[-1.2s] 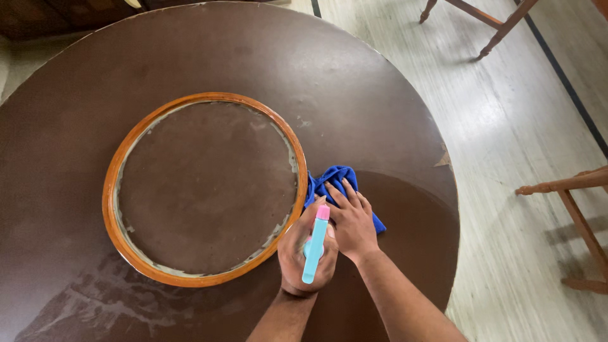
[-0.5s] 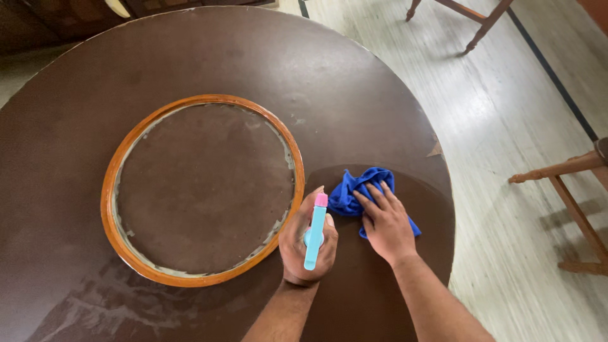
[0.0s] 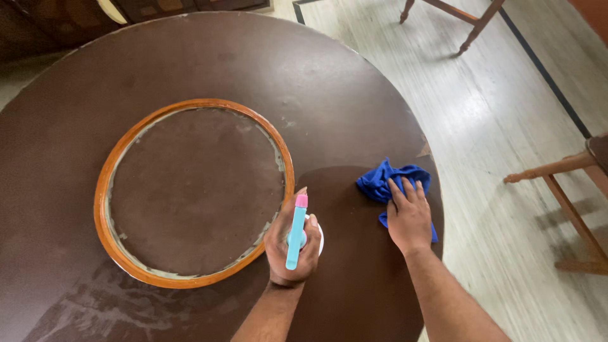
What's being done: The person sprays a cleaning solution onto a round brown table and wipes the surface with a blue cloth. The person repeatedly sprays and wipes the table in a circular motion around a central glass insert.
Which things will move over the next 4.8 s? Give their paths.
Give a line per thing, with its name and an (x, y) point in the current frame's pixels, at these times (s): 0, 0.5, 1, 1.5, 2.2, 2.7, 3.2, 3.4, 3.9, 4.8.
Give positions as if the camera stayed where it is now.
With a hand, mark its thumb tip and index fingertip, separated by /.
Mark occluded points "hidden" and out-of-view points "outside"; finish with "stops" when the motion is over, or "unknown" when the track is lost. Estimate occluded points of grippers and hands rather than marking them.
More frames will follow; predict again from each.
white spray bottle with blue and pink trigger head: (298, 237) (293, 238) (318, 263) (321, 262) (355, 264) (349, 222) (308, 208) (300, 213) (291, 219) (289, 222)
blue cloth: (399, 190) (407, 197) (406, 208) (405, 207) (411, 208) (407, 207) (405, 206) (403, 206) (399, 207) (374, 183)
left hand: (311, 220)/(302, 191) (306, 217)/(292, 190) (328, 192)/(316, 188) (329, 193)/(325, 202) (391, 203)/(377, 205) (368, 172)/(358, 160) (312, 184)/(298, 166) (311, 192)/(304, 187) (302, 198)/(298, 207) (298, 207)/(294, 208)
right hand: (391, 200)/(391, 180) (396, 207)/(404, 190) (392, 220)/(401, 202) (392, 220)/(401, 202) (396, 221)/(404, 202) (394, 220)/(401, 202) (391, 220)/(398, 202) (390, 220)/(396, 202) (387, 220)/(392, 201) (365, 196)/(363, 177)

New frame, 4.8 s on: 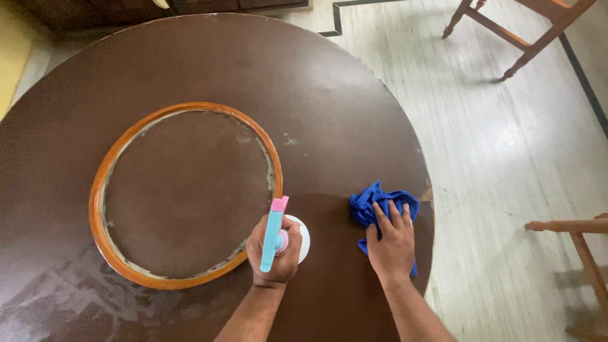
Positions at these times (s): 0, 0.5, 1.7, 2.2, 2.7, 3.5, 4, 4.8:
white spray bottle with blue and pink trigger head: (281, 240) (283, 240) (283, 240) (275, 238) (269, 238) (270, 238) (273, 236) (275, 233)
blue cloth: (386, 213) (362, 199) (316, 191) (341, 190) (373, 193) (399, 205) (401, 220) (398, 241)
left hand: (294, 227)/(290, 227) (295, 226)/(292, 228) (294, 228)/(292, 226) (289, 224)/(284, 224) (283, 223)/(279, 222) (283, 225)/(276, 224) (281, 223)/(277, 225) (286, 224)/(281, 225)
right hand: (373, 224)/(375, 204) (350, 212)/(350, 191) (299, 218)/(291, 204) (347, 211)/(325, 188) (372, 204)/(362, 184) (389, 216)/(395, 197) (388, 231)/(397, 212) (382, 249)/(397, 231)

